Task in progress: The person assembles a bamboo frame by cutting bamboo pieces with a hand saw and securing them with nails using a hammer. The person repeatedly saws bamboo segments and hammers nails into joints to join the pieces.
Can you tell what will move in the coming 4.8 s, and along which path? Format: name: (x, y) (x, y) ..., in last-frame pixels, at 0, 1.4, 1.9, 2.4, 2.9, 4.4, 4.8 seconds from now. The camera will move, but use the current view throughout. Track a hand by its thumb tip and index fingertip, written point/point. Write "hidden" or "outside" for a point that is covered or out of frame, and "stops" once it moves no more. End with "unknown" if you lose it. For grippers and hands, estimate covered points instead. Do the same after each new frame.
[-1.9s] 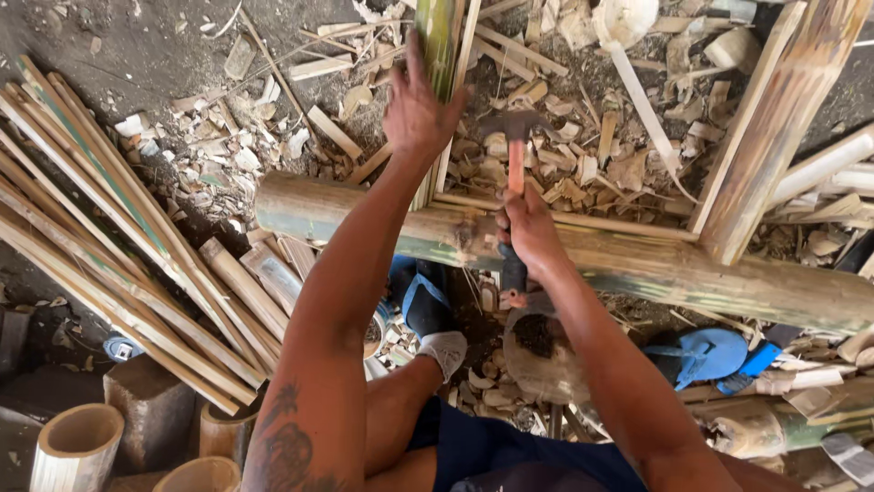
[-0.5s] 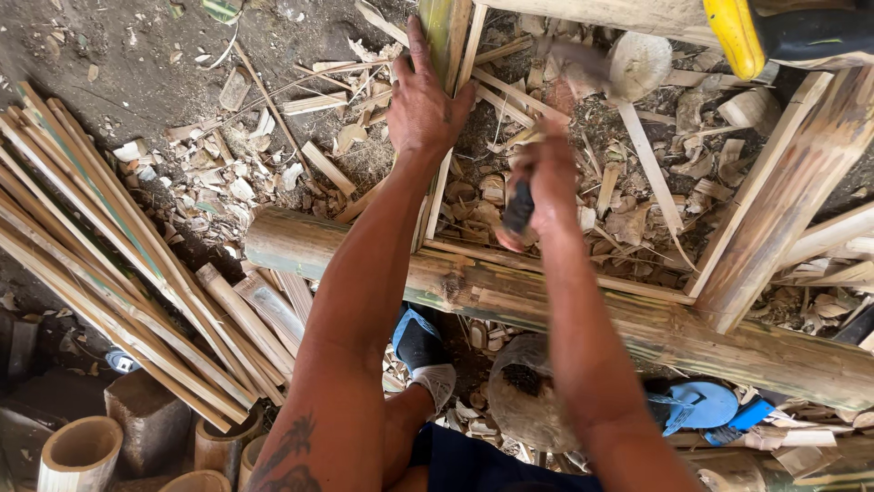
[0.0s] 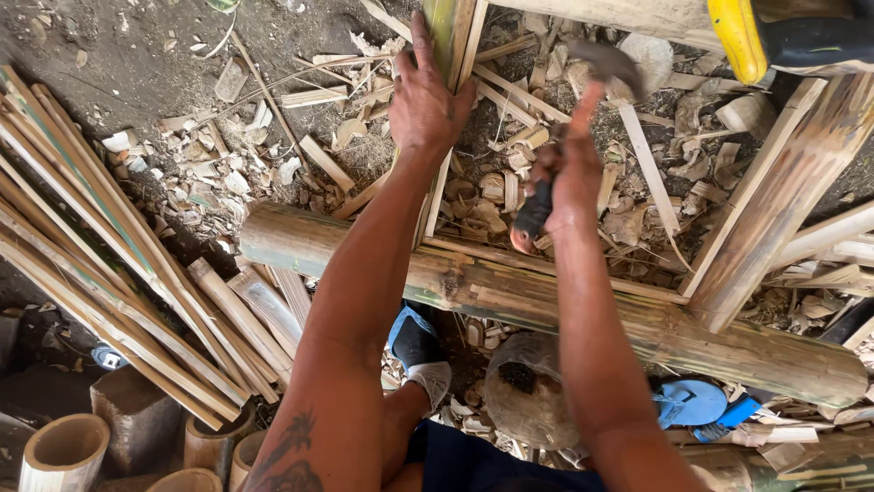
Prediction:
claw hammer with orange and black handle: (567, 144) (526, 142) (489, 230) (555, 238) (474, 222) (531, 235) (527, 258)
hand saw with yellow handle: (776, 36) (776, 36) hidden hidden hidden (825, 289) outside
left hand: (471, 80)/(406, 11) (470, 85)/(405, 14) (465, 94)/(414, 41) (466, 89)/(412, 37) (466, 86)/(414, 45) (598, 266)/(609, 229) (567, 328)/(575, 287)
right hand: (569, 125)/(546, 132) (521, 142)/(507, 148) (503, 233)/(490, 239) (534, 233)/(514, 237) (494, 232)/(485, 236) (715, 347)/(758, 357) (784, 404)/(834, 409)

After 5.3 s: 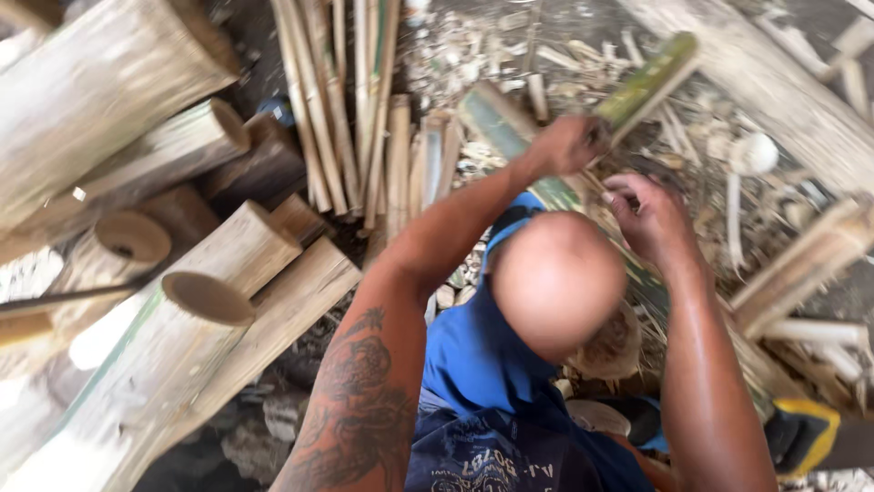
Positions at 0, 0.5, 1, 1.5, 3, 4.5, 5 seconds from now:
thin pale bamboo strip: hidden hidden (390, 93) (411, 92) (773, 184) (824, 186) (842, 203)
left hand: (602, 145)/(600, 133) (416, 172)/(408, 157) (372, 145)/(362, 151) (427, 181)/(401, 161) (560, 144)/(582, 127) (798, 182)/(826, 173) (823, 202)/(840, 187)
right hand: (613, 199)/(613, 183) (496, 180)/(492, 169) (491, 194)/(488, 184) (513, 212)/(511, 200) (752, 211)/(801, 180) (858, 213)/(872, 205) (851, 212)/(870, 206)

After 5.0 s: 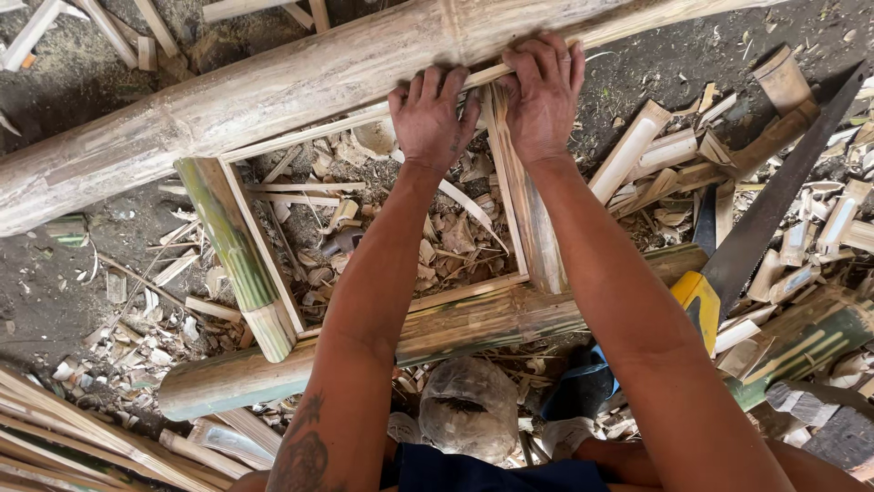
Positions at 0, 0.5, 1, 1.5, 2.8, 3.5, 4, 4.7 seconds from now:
hand saw with yellow handle: (755, 235) (755, 235) (755, 235) (749, 251) (371, 146) (393, 159) (330, 116) (331, 114)
thin pale bamboo strip: (485, 75) (482, 74) (450, 104) (538, 169) (246, 202) stops
left hand: (472, 98)/(462, 69) (477, 95)/(463, 73) (492, 92)/(471, 73) (564, 174)/(543, 162) (267, 95)/(256, 115) (251, 94)/(253, 119) (255, 97)/(252, 113) (266, 101)/(256, 112)
right hand: (502, 70)/(504, 53) (506, 74)/(507, 55) (608, 206)/(638, 193) (675, 313)/(714, 337) (420, 221)/(426, 209) (438, 230)/(431, 217) (391, 180)/(394, 176) (389, 179)/(387, 167)

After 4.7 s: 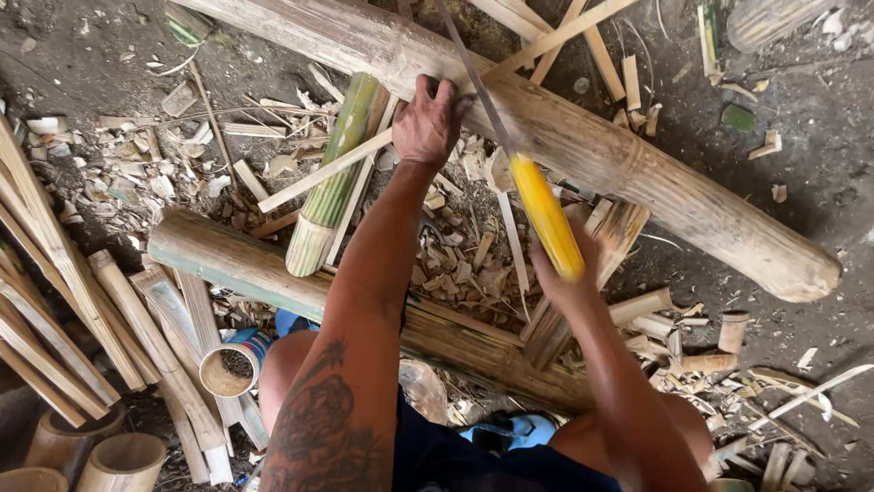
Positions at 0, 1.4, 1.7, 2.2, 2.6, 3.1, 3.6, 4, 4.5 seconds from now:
hand saw with yellow handle: (509, 148) (524, 192) (497, 129) (510, 156) (577, 164) (516, 175) (510, 159) (473, 76) (516, 178)
thin pale bamboo strip: (374, 144) (373, 145) (372, 148) (367, 146) (363, 154) (364, 145) (370, 146) (367, 147) (336, 192)
left hand: (470, 98)/(450, 93) (468, 97)/(449, 94) (467, 97)/(446, 92) (450, 106)/(435, 93) (444, 90)/(435, 88) (462, 94)/(435, 91) (461, 93)/(439, 85) (457, 91)/(436, 86) (381, 165)/(377, 155)
right hand: (538, 237)/(540, 227) (546, 271)/(547, 266) (523, 219)/(522, 220) (532, 238)/(532, 232) (556, 252)/(557, 245) (549, 267)/(550, 262) (544, 251)/(544, 253) (511, 180)/(513, 171) (535, 259)/(536, 254)

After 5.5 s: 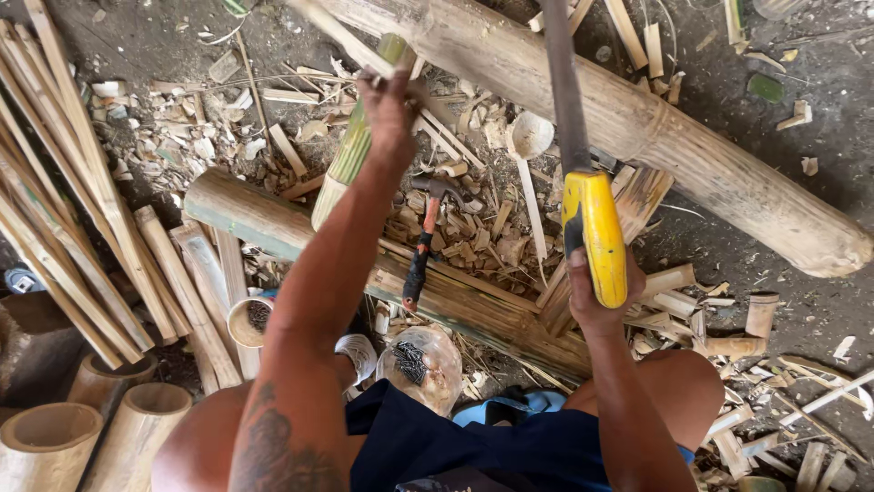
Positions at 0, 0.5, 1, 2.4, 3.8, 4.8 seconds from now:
hand saw with yellow handle: (574, 150) (547, 157) (553, 159) (518, 58) (501, 139) (530, 126)
thin pale bamboo strip: (366, 57) (425, 90) (417, 94) (411, 95) (399, 86) (408, 72)
left hand: (400, 73)/(386, 68) (472, 63)/(461, 66) (494, 44)/(462, 53) (492, 49)/(459, 51) (459, 51)/(454, 59) (451, 47)/(441, 52)
right hand: (582, 254)/(585, 251) (567, 245)/(567, 240) (575, 247)/(575, 237) (545, 145)/(546, 139) (520, 217)/(522, 214) (554, 212)/(555, 206)

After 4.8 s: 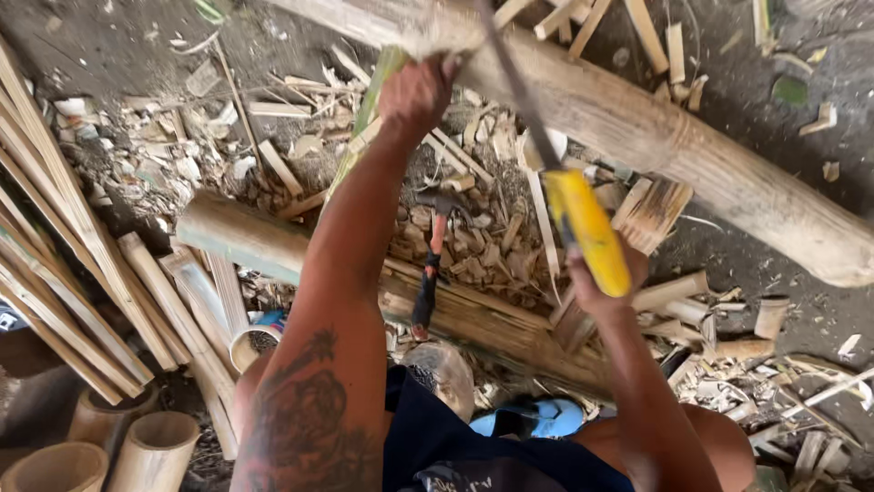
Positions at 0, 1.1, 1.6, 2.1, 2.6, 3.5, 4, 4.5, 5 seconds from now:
claw hammer with orange and black handle: (434, 256) (521, 356) (516, 404) (537, 414) (552, 401) outside outside outside outside
thin pale bamboo strip: (410, 90) (417, 212) (432, 322) (440, 330) (447, 319) (445, 338) stops
left hand: (458, 65)/(445, 65) (419, 220)/(416, 207) (440, 340)/(427, 347) (415, 380)/(425, 368) (436, 396)/(440, 388) (539, 359)/(540, 353) (535, 361)/(535, 354) stops
right hand: (576, 250)/(577, 243) (518, 309)/(533, 303) (512, 363)/(521, 357) (524, 368)/(537, 360) (526, 356)/(550, 346) (572, 442)/(606, 424) (554, 466)/(590, 462) (546, 444)/(574, 428) (544, 444)/(574, 431)

